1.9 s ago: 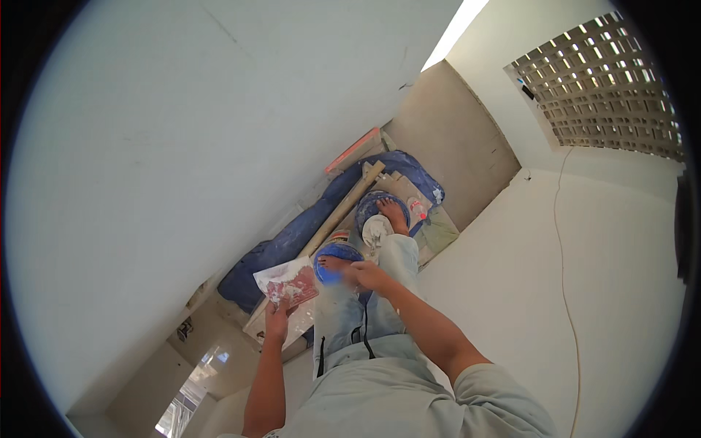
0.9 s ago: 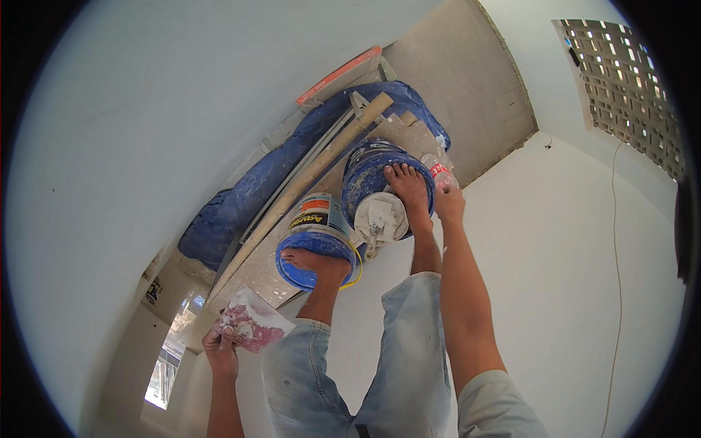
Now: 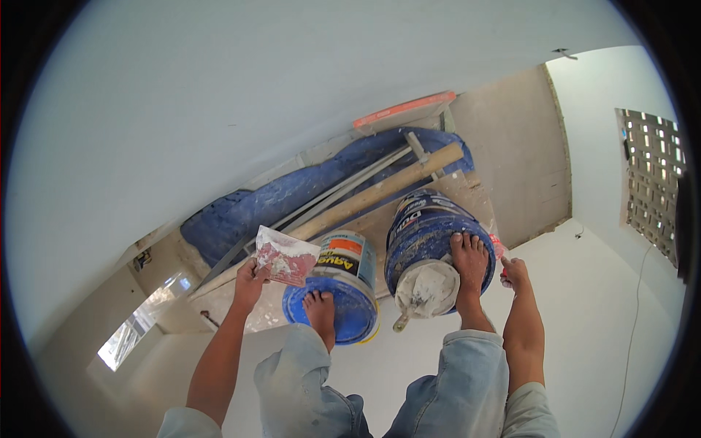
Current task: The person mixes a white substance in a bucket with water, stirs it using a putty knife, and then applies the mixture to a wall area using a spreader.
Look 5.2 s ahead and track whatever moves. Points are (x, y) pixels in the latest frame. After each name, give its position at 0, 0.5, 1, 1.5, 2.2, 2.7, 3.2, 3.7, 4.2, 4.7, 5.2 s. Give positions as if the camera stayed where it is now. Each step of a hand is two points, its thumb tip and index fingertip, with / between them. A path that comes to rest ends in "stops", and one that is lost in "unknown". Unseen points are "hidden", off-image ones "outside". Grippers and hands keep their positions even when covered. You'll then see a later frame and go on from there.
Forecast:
reddish flat spreader smeared with putty: (286, 257) (329, 210) (354, 299) (353, 302) (346, 298) (354, 310) stops
clear water bottle with red label: (497, 246) (527, 244) (571, 284) (523, 350) (492, 365) (476, 380) (397, 363) (358, 291) (346, 268) stops
red bottle cap: hidden hidden (612, 324) (589, 398) (507, 402) (473, 433) (470, 409) (466, 386) (490, 310) stops
left hand: (269, 264)/(271, 261) (314, 228)/(318, 220) (330, 310)/(342, 300) (324, 312)/(329, 300) (328, 289)/(326, 279) (351, 300)/(355, 275) (371, 359)/(423, 347) (334, 324)/(381, 291) (339, 295)/(372, 259) (340, 292)/(367, 253) (342, 292)/(368, 254)
right hand: (502, 253)/(503, 263) (551, 249)/(551, 264) (608, 325)/(614, 320) (570, 409)/(571, 405) (499, 393)/(519, 396) (477, 408)/(489, 419) (435, 412)/(451, 413) (455, 348)/(475, 354) (480, 289)/(496, 282) stops

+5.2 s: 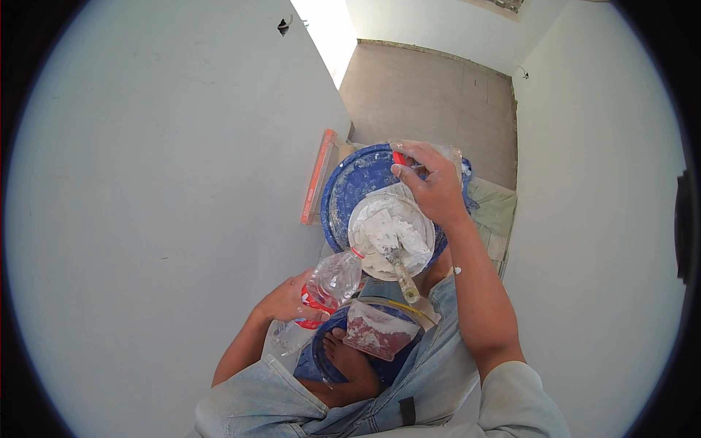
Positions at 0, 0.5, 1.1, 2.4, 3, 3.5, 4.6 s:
clear water bottle with red label: (320, 296) (320, 296) (320, 295) (334, 269) hidden hidden (242, 357)
red bottle cap: (400, 159) (399, 159) (399, 159) hidden hidden hidden (223, 385)
left hand: (327, 316)/(327, 271) (327, 316)/(328, 273) (326, 316)/(328, 274) (333, 286)/(319, 247) (256, 279)/(238, 261) (244, 290)/(231, 277) (250, 375)/(239, 382)
right hand: (398, 167)/(397, 145) (398, 167)/(397, 146) (397, 167)/(397, 147) (353, 230)/(370, 223) (308, 222)/(302, 210) (268, 278)/(258, 262) (327, 199)/(318, 188)

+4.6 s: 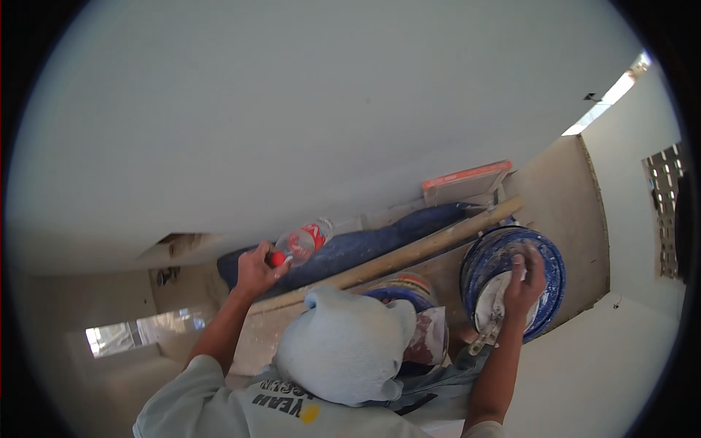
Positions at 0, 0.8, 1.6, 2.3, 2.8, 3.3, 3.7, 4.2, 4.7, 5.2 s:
clear water bottle with red label: (305, 241) (298, 344) (298, 344) hidden hidden hidden hidden hidden hidden hidden
red bottle cap: (277, 258) hidden (278, 355) hidden hidden hidden hidden hidden hidden hidden
metal putty knife with green handle: (487, 331) hidden (490, 342) (541, 329) (523, 339) (479, 337) (504, 338) (504, 354) (481, 334) (511, 345)
left hand: (290, 259)/(273, 253) (286, 355)/(274, 352) (331, 269)/(331, 265) (386, 292)/(385, 284) (382, 291)/(383, 282) (402, 274)/(405, 268) (499, 273)/(504, 257) (497, 279)/(500, 268) (520, 278)/(515, 280) (505, 256)/(507, 269)
right hand: (521, 254)/(526, 242) (576, 262)/(578, 251) (474, 353)/(493, 354) (554, 337)/(562, 341) (527, 348)/(517, 360) (466, 358)/(488, 339) (499, 352)/(511, 342) (493, 371)/(506, 365) (466, 354)/(486, 339) (505, 359)/(518, 348)

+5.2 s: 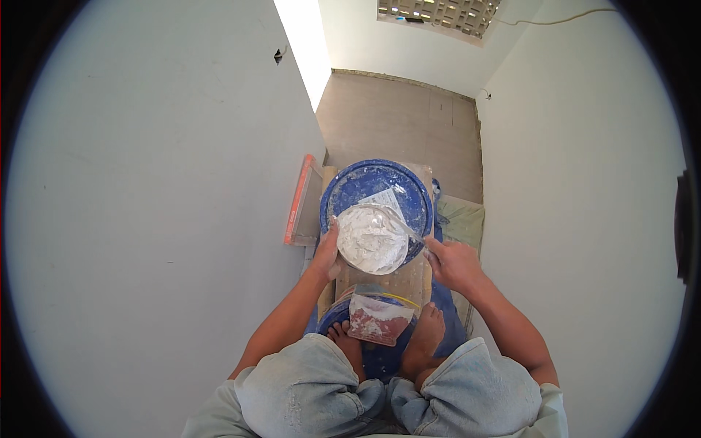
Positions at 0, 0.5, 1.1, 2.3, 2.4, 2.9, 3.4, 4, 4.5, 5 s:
metal putty knife with green handle: (419, 240) (390, 274) (410, 244) (386, 261) (398, 254) (388, 255) (388, 243) (410, 225) (411, 272) (404, 270)
left hand: (334, 215)/(355, 215) (334, 225)/(356, 221) (334, 228)/(351, 223) (336, 232)/(347, 226) (338, 231)/(351, 226) (343, 227)/(357, 227) (346, 225)/(357, 228) (340, 226)/(357, 225) stops
right hand: (430, 250)/(427, 234) (396, 290)/(397, 273) (425, 261)/(423, 244) (403, 276)/(393, 262) (415, 271)/(406, 260) (405, 268)/(402, 262) (403, 253)/(401, 245) (432, 234)/(418, 224) (421, 287)/(423, 273) (413, 263)/(407, 267)

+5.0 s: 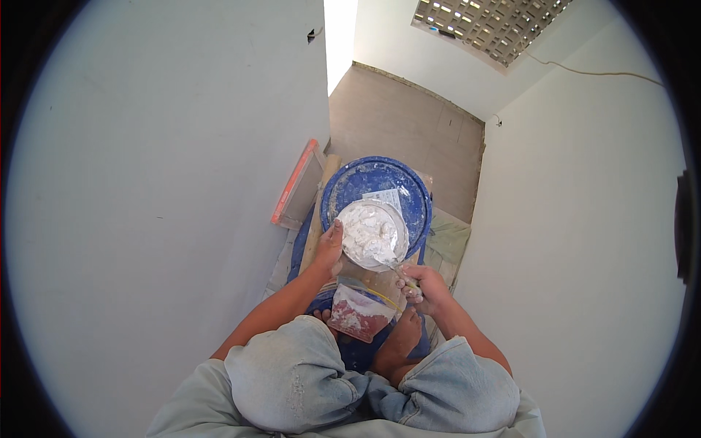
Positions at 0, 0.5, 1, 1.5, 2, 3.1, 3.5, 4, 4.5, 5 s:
metal putty knife with green handle: (398, 270) (412, 253) (386, 250) (412, 243) (392, 262) (388, 236) (395, 250) (380, 249) (399, 215) (418, 248)
right hand: (407, 265)/(400, 269) (418, 260)/(410, 260) (401, 274)/(388, 245) (430, 263)/(413, 243) (414, 281)/(396, 259) (407, 257)/(394, 234) (415, 260)/(403, 251) (399, 263)/(386, 247) (428, 225)/(404, 215) (432, 258)/(427, 251)

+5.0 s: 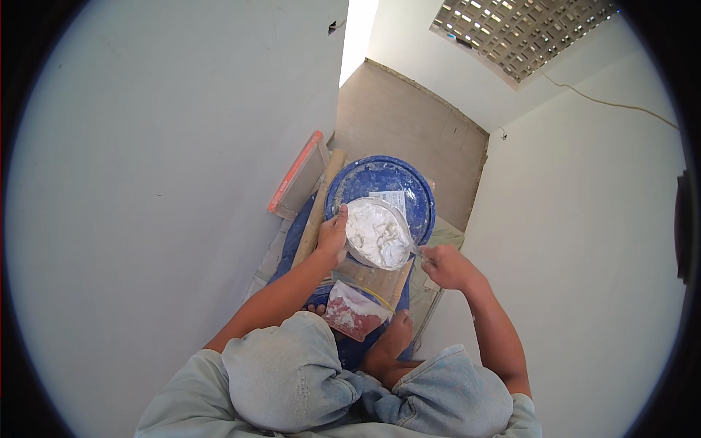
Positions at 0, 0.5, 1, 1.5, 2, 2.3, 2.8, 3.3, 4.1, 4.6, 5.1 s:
metal putty knife with green handle: (415, 250) (397, 278) (385, 254) (407, 267) (422, 282) (443, 278) (387, 273) (383, 270) (386, 257) (380, 261) (387, 259)
left hand: (342, 202)/(353, 213) (338, 204)/(354, 208) (343, 208)/(360, 212) (345, 206)/(357, 212) (340, 204)/(353, 214) (340, 205)/(353, 213) (353, 208)/(369, 211) (346, 210)/(362, 212) stops
right hand: (428, 261)/(423, 254) (402, 278)/(402, 288) (400, 256)/(378, 255) (410, 269)/(411, 273) (431, 279)/(427, 292) (449, 279)/(447, 290) (396, 292)/(392, 272) (394, 287)/(389, 268) (398, 276)/(388, 257) stops

